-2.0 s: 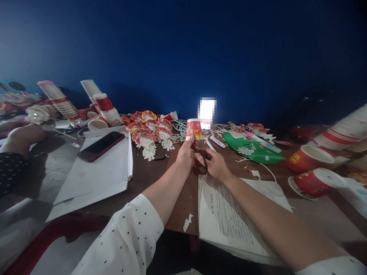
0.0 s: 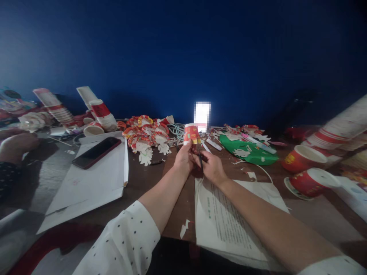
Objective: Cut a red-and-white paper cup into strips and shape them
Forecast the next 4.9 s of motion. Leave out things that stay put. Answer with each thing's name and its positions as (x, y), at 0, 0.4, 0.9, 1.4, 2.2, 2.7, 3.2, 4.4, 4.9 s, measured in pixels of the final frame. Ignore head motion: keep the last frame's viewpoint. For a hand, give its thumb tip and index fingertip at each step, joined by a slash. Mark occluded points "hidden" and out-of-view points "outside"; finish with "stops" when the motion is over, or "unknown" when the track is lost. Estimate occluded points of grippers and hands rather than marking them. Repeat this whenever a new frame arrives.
right hand: (193, 156)/(193, 156) (195, 155)/(195, 154) (196, 153)/(195, 154) (197, 150)/(196, 153) (194, 153)/(195, 151) (192, 160)/(192, 155) (192, 158)/(192, 155) (194, 155)/(195, 156) (195, 153)/(195, 153)

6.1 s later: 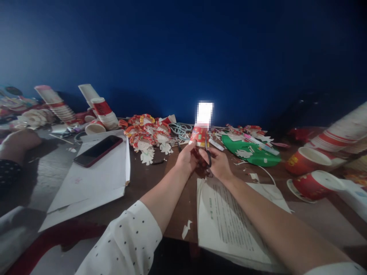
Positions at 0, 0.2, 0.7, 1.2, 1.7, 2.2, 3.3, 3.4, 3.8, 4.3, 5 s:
red-and-white paper cup: (200, 136) (196, 133) (195, 133) (195, 133) (196, 133) (198, 135) (200, 136) (200, 137) (200, 137) (191, 132) (191, 133)
black-handled scissors: (208, 152) (205, 153) (202, 157) (202, 157) (203, 156) (204, 154) (207, 151) (208, 152) (208, 152) (204, 156) (203, 117)
left hand: (195, 140)/(198, 144) (193, 137)/(195, 142) (192, 137)/(195, 144) (192, 137)/(196, 146) (193, 140)/(197, 145) (196, 141)/(197, 147) (195, 140)/(199, 147) (196, 140)/(199, 147) (196, 141)/(198, 147) (188, 139)/(189, 145) (189, 138)/(188, 140)
right hand: (200, 151)/(201, 155) (196, 154)/(196, 153) (194, 157)/(194, 153) (195, 157)/(195, 154) (195, 156)/(195, 156) (196, 154)/(196, 155) (199, 150)/(199, 154) (199, 149)/(200, 154) (200, 148)/(200, 154) (195, 156)/(196, 158) (208, 125)/(203, 114)

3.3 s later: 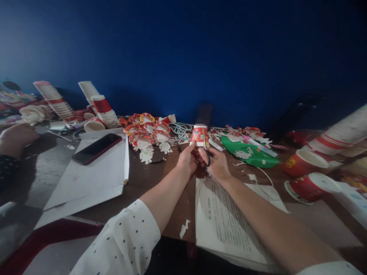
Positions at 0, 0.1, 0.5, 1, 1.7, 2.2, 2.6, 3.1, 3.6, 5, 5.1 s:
red-and-white paper cup: (200, 136) (200, 137) (199, 137) (191, 132) (191, 133) (192, 132) (191, 132) (185, 128) (195, 130) (197, 134) (198, 134)
black-handled scissors: (206, 151) (207, 152) (207, 152) (203, 156) (202, 117) (200, 115) (222, 128) (204, 166) (202, 157) (202, 155) (203, 152)
left hand: (195, 140)/(199, 147) (196, 140)/(198, 147) (195, 141)/(197, 147) (188, 139)/(188, 145) (189, 138)/(188, 140) (191, 138)/(188, 141) (190, 138)/(188, 140) (183, 137)/(183, 137) (193, 138)/(193, 142) (195, 141)/(196, 146) (196, 142)/(197, 147)
right hand: (198, 150)/(199, 154) (199, 149)/(199, 154) (199, 148)/(199, 154) (195, 156)/(195, 158) (208, 126)/(203, 115) (205, 123)/(201, 113) (211, 127)/(212, 131) (194, 163)/(196, 164) (194, 158)/(194, 154) (195, 155)/(195, 155) (196, 153)/(195, 153)

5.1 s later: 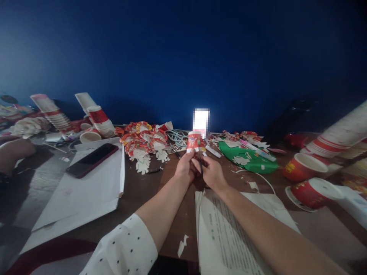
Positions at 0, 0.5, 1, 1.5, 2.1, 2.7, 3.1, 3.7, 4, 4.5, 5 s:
right hand: (193, 162)/(193, 161) (194, 160)/(193, 161) (196, 157)/(196, 162) (196, 157)/(196, 161) (199, 156)/(200, 161) (191, 168)/(192, 166) (191, 166)/(193, 166) (192, 164)/(194, 167) (193, 161)/(195, 163) stops

